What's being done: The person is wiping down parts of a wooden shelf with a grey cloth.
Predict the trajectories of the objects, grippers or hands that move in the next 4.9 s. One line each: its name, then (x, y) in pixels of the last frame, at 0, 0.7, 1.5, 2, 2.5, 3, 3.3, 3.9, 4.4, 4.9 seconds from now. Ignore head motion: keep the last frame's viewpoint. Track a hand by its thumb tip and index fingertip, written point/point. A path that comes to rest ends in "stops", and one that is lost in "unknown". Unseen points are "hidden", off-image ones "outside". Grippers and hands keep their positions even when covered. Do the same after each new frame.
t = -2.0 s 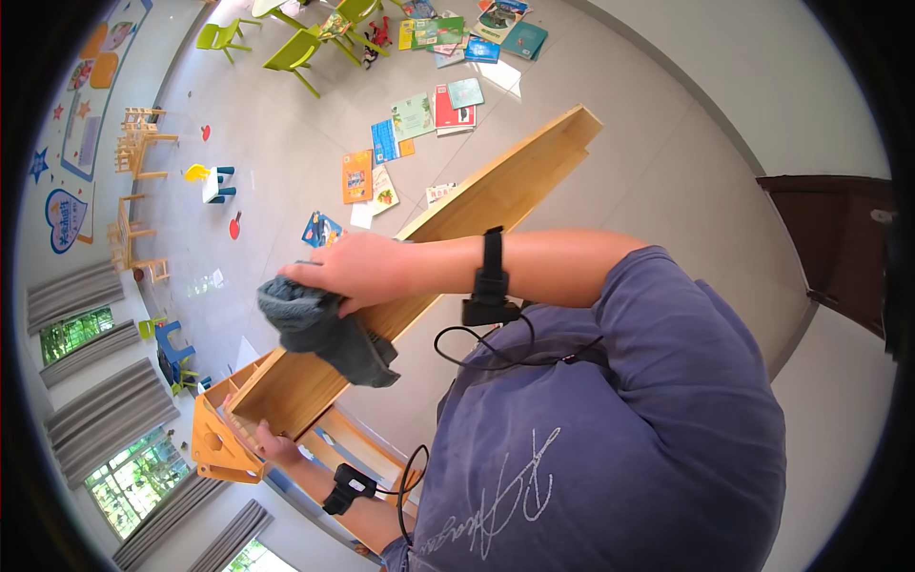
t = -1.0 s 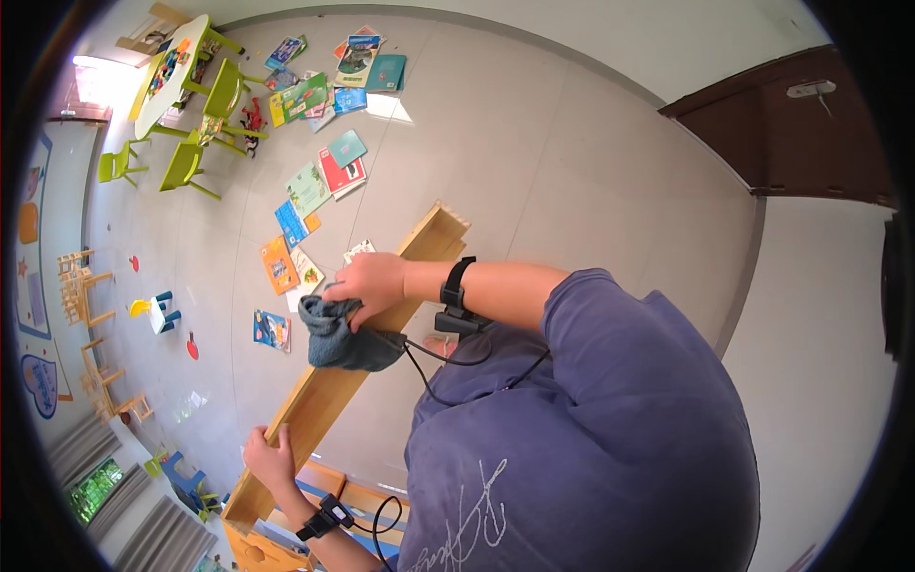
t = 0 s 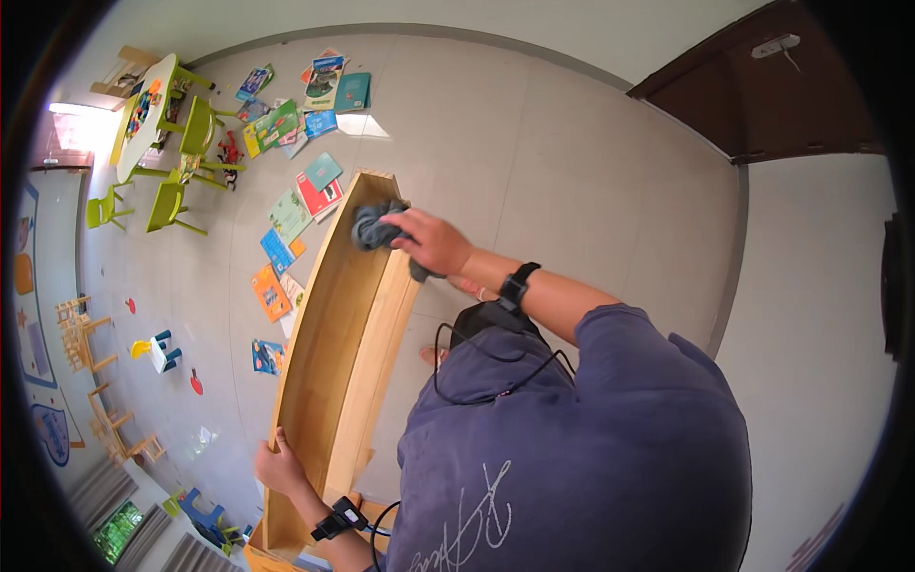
grey cleaning cloth: (380, 229) (389, 209) (416, 188) (445, 154) (471, 170) (482, 182) (485, 189) (503, 185) (487, 174) (466, 166)
light wooden bookshelf: (340, 357) (353, 358) (368, 327) (372, 296) (381, 292) (383, 311) (378, 293) (407, 262) (412, 266) (400, 262)
left hand: (278, 425)/(274, 447) (304, 431)/(299, 459) (308, 412)/(299, 438) (290, 381)/(278, 408) (297, 369)/(282, 395) (306, 357)/(286, 382) (304, 323)/(276, 345) (314, 307)/(281, 327) (324, 353)/(307, 346) (313, 354)/(300, 354)
right hand: (394, 240)/(386, 218) (366, 253)/(364, 227) (402, 201)/(406, 173) (436, 169)/(445, 147) (460, 161)/(465, 138) (469, 171)/(470, 151) (478, 204)/(478, 180) (489, 208)/(490, 177) (475, 198)/(461, 168) (452, 189)/(435, 165)

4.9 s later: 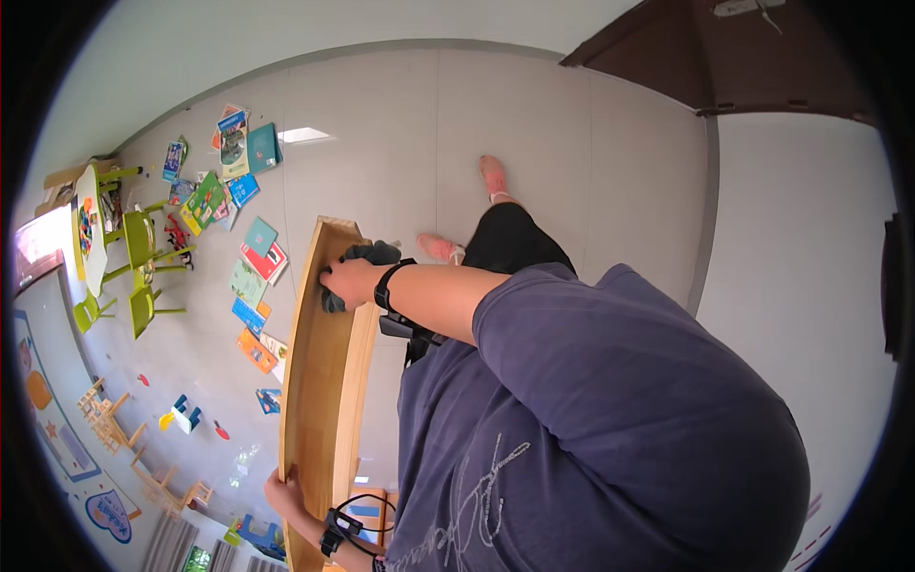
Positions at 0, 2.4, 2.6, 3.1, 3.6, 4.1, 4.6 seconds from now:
grey cleaning cloth: (357, 266) (314, 183) (318, 155) (302, 145) (317, 161) (322, 143) (322, 143)
light wooden bookshelf: (325, 383) (281, 265) (282, 254) (308, 230) (343, 206) (338, 205) (331, 214)
left hand: (290, 462)/(283, 462) (229, 247)/(227, 246) (231, 243)/(232, 242) (267, 238)/(262, 245) (311, 237)/(308, 244) (308, 234)/(303, 238) (304, 225)/(300, 228)
right hand: (349, 299)/(329, 276) (309, 172)/(280, 142) (299, 153)/(291, 138) (250, 148)/(241, 130) (302, 165)/(275, 149) (344, 229)/(342, 234) (396, 322)/(400, 331)

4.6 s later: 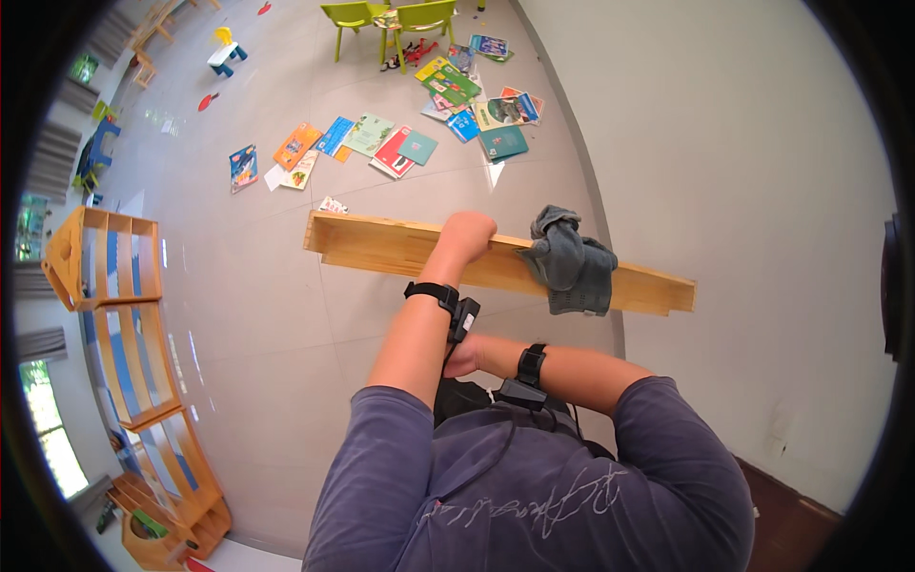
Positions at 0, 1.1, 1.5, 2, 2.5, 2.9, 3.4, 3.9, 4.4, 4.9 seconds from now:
grey cleaning cloth: (570, 263) (570, 263) (570, 263) (570, 263) (570, 263) (570, 263) (570, 278) (631, 263) (710, 403) (632, 434)
light wooden bookshelf: (497, 265) (477, 256) (475, 246) (484, 244) (473, 244) (473, 239) (477, 256) (506, 266) (479, 245) (479, 247)
left hand: (485, 240)/(481, 235) (506, 213)/(507, 211) (517, 202)/(520, 198) (522, 201)/(526, 197) (514, 209)/(518, 206) (507, 215)/(512, 212) (494, 237)/(496, 232) (465, 238)/(467, 230) (386, 226)/(383, 217) (388, 229)/(385, 220)
right hand: (412, 342)/(405, 347) (460, 371)/(455, 377) (481, 355)/(476, 361) (471, 349)/(469, 356) (465, 345)/(462, 352) (487, 338)/(482, 344) (558, 249)/(568, 217) (640, 253)/(645, 240) (715, 401)/(717, 398) (638, 420)/(638, 422)

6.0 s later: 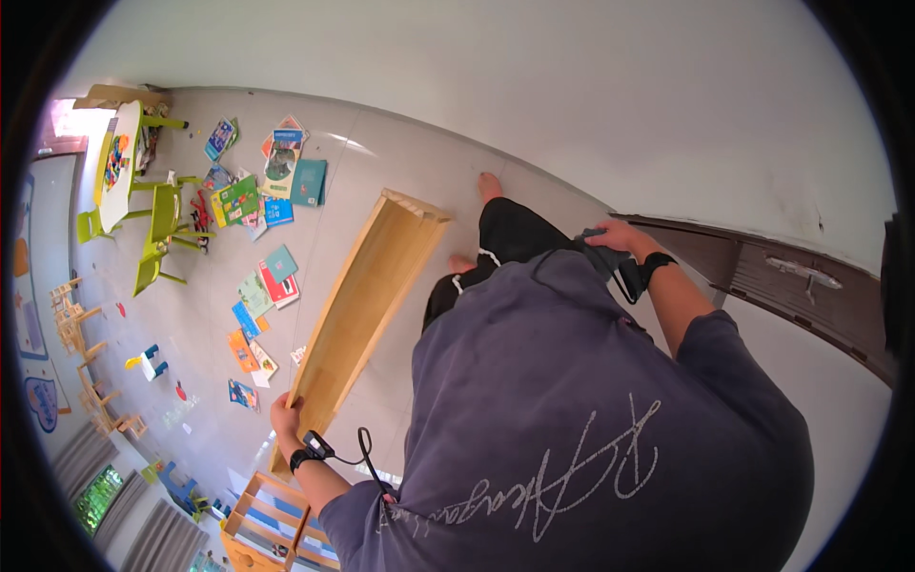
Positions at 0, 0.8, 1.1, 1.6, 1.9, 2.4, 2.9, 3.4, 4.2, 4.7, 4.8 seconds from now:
grey cleaning cloth: (600, 252) (594, 238) (606, 242) (599, 237) (586, 212) (575, 179) (584, 202) (613, 292) (602, 281) (414, 312) (431, 327)
light wooden bookshelf: (357, 315) (360, 320) (359, 320) (356, 316) (368, 327) (372, 328) (350, 318) (347, 302) (377, 324) (363, 350) (365, 349)
left hand: (299, 393)/(294, 390) (303, 401)/(298, 394) (306, 399)/(300, 391) (301, 394)/(296, 389) (308, 401)/(303, 394) (310, 404)/(304, 396) (297, 393)/(293, 388) (291, 384)/(284, 379) (326, 403)/(316, 398) (324, 400)/(320, 392) (325, 401)/(322, 390)
right hand: (587, 241)/(595, 234) (579, 228)/(587, 224) (585, 228)/(594, 219) (581, 220)/(589, 217) (571, 204)/(579, 199) (558, 175)/(568, 169) (567, 190)/(575, 185) (603, 280)/(612, 273) (611, 260)/(606, 239) (414, 324)/(399, 270) (427, 330)/(425, 279)

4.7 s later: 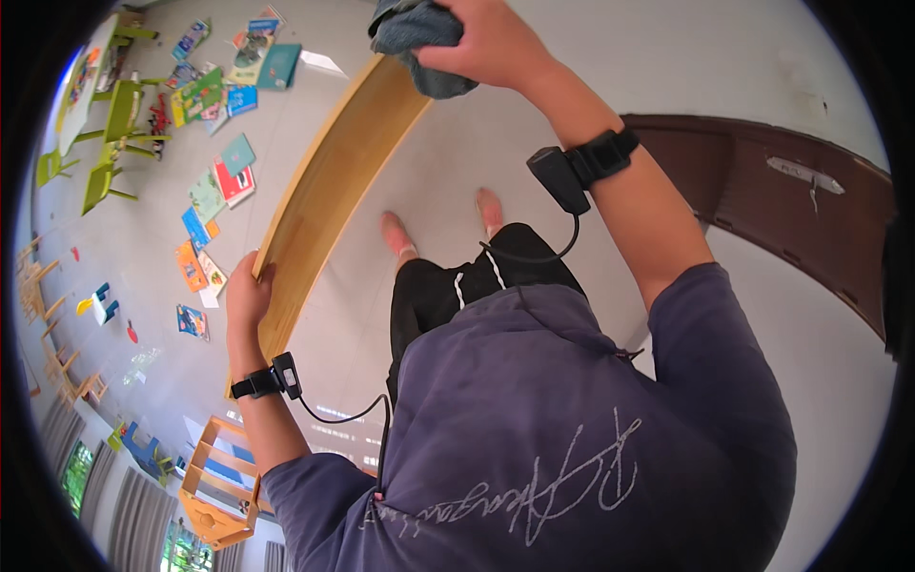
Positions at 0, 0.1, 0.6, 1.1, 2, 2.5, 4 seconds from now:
grey cleaning cloth: (425, 43) (441, 70) (601, 245) (503, 301) (281, 198) (446, 10) (405, 247)
light wooden bookshelf: (326, 193) (330, 188) (336, 174) (327, 151) (332, 183) (336, 185) (370, 226)
left hand: (271, 262)/(266, 253) (271, 261)/(269, 248) (268, 260)/(268, 244) (251, 230)/(251, 215) (273, 245)/(273, 230) (280, 261)/(275, 246) (398, 301)/(375, 279)
right hand: (426, 48)/outside (440, 63)/outside (609, 241)/(641, 215) (509, 289)/(538, 249) (283, 226)/(267, 216) outside (373, 252)/(376, 237)

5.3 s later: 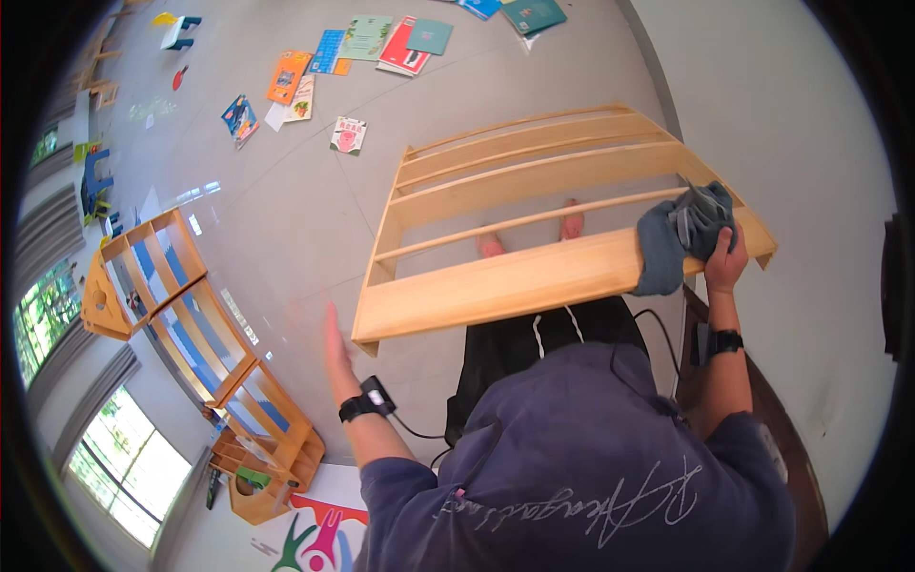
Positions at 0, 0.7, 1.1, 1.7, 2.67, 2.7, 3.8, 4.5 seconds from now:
grey cleaning cloth: (683, 233) (681, 236) (676, 254) (670, 233) (624, 80) (626, 78) (356, 136) (110, 393)
light wooden bookshelf: (543, 214) (521, 196) (549, 179) (571, 155) (531, 175) (530, 173) (364, 251) (173, 491)
left hand: (329, 304)/(338, 307) (373, 278)/(396, 282) (357, 244)/(382, 257) (369, 214)/(389, 244) (355, 260)/(383, 273) (352, 259)/(382, 271) (316, 410)/(322, 412) (229, 556)/(233, 557)
right hand: (723, 220)/(723, 210) (724, 216)/(724, 207) (721, 271)/(705, 269) (694, 234)/(688, 227) (648, 57)/(650, 31) (646, 61)/(643, 32) (358, 119)/(341, 112) (102, 387)/(96, 397)

